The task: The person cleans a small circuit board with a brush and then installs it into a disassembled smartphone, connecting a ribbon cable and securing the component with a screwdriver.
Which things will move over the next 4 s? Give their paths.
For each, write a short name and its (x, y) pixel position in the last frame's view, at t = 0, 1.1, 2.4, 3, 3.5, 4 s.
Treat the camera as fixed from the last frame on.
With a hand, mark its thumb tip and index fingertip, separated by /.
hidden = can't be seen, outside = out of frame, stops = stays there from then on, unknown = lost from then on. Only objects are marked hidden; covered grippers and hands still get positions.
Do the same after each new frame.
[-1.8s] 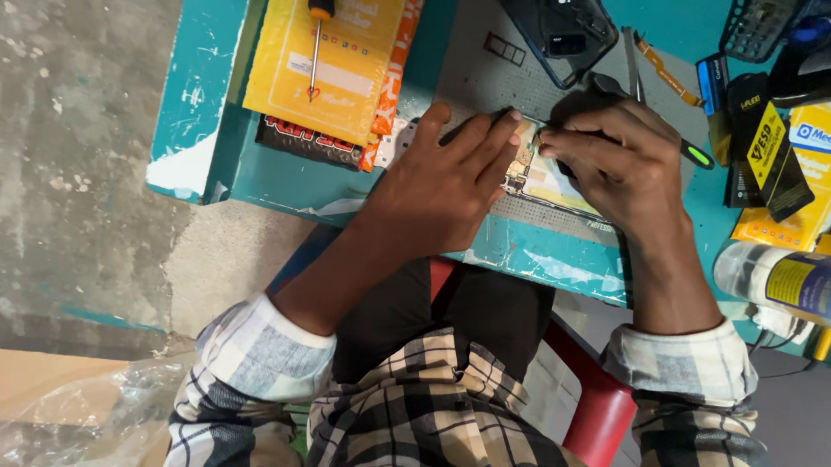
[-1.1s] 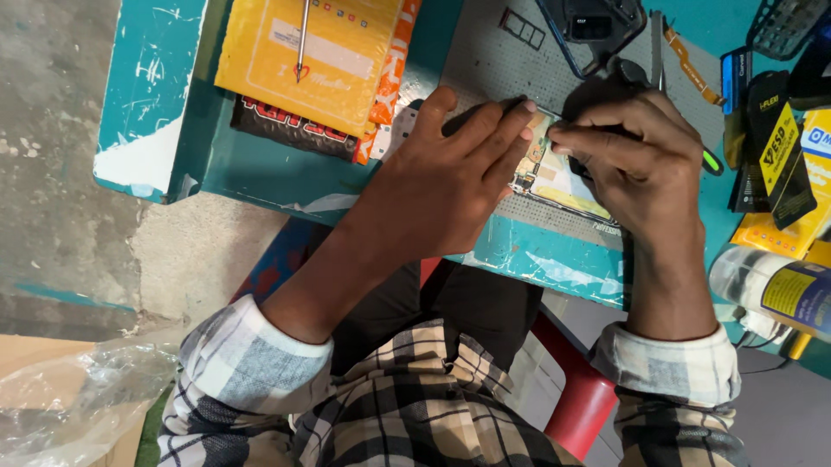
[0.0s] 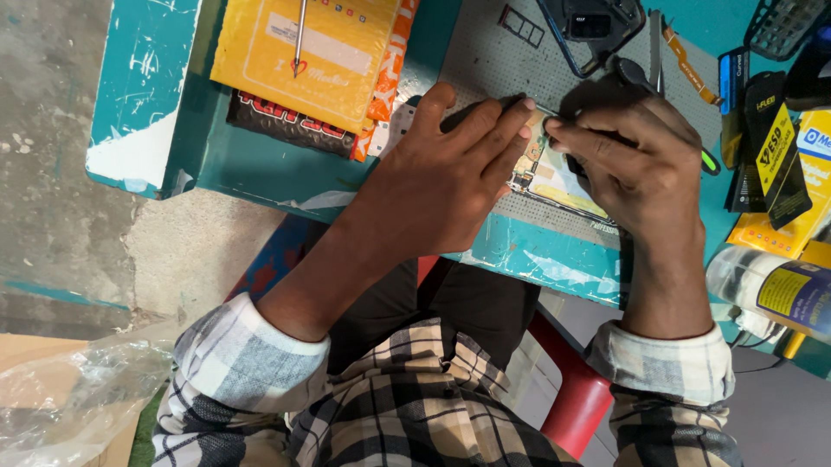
left hand: (500, 181)/(516, 128) (504, 182)/(517, 130) (492, 180)/(509, 125) (496, 178)/(511, 122) (504, 201)/(540, 111) (524, 188)/(513, 98)
right hand: (567, 139)/(551, 124) (577, 135)/(553, 129) (556, 126)/(561, 109) (538, 121)/(552, 103) (537, 115)/(547, 97) (536, 97)/(533, 65)

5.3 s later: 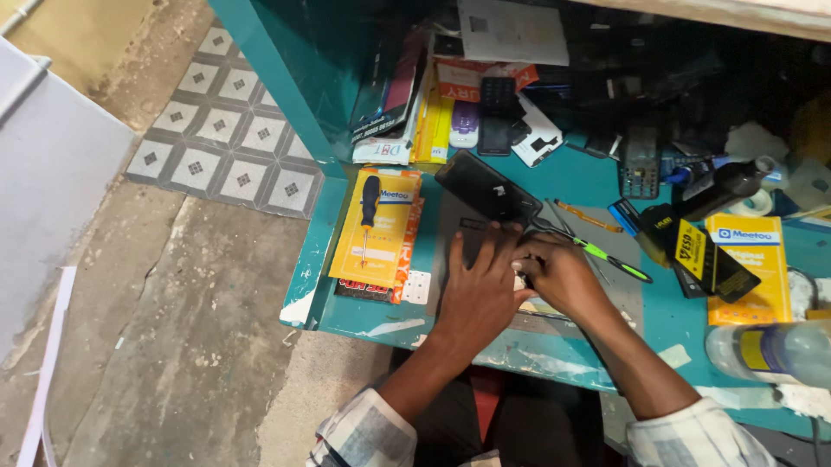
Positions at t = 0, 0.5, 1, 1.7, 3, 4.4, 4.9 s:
disassembled smartphone: (535, 297) (542, 305) (523, 306) (518, 299) (530, 302) (518, 294) (522, 286)
left hand: (534, 296)/(508, 262) (534, 293)/(514, 275) (512, 288)/(501, 258) (500, 295)/(492, 276) (514, 300)/(520, 265) (498, 325)/(474, 256) (486, 305)/(477, 270)
right hand: (508, 257)/(505, 249) (520, 267)/(517, 258) (506, 266)/(503, 262) (498, 262)/(495, 254) (514, 255)/(504, 241) (512, 268)/(508, 261) (534, 260)/(531, 244)

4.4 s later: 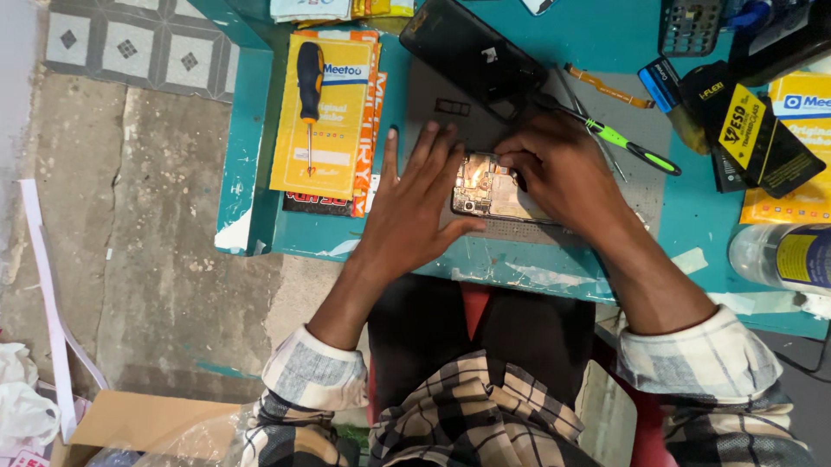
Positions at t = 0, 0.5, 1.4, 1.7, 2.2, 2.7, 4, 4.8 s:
disassembled smartphone: (513, 189) (518, 181) (510, 202) (507, 198) (508, 216) (498, 184) (502, 198) (499, 199)
left hand: (487, 227)/(460, 145) (473, 205)/(464, 162) (466, 190)/(470, 154) (464, 187)/(467, 151) (475, 197)/(476, 170) (440, 166)/(442, 152) (457, 238)/(436, 155) (458, 227)/(435, 160)
right hand: (507, 158)/(503, 149) (534, 147)/(532, 126) (534, 175)/(520, 155) (532, 173)/(515, 157) (518, 188)/(503, 163) (530, 172)/(522, 154) (656, 106)/(674, 87) (659, 104)/(660, 89)

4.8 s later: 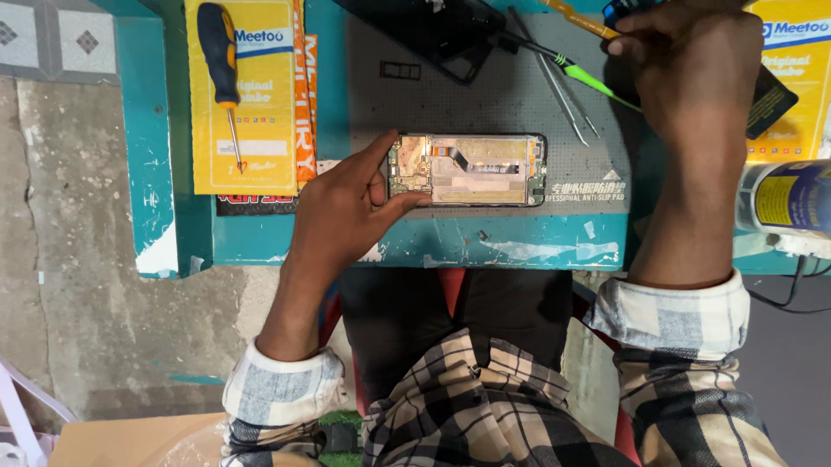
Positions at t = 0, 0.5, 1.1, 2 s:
orange ribbon cable: (582, 21) (561, 33) (467, 188) (470, 188)
left hand: (427, 206)/(392, 134) (422, 189)/(395, 134) (427, 203)/(424, 174) (423, 205)/(424, 191)
right hand: (627, 45)/(628, 28) (635, 60)/(627, 39) (544, 197)/(526, 185) (528, 201)/(529, 197)

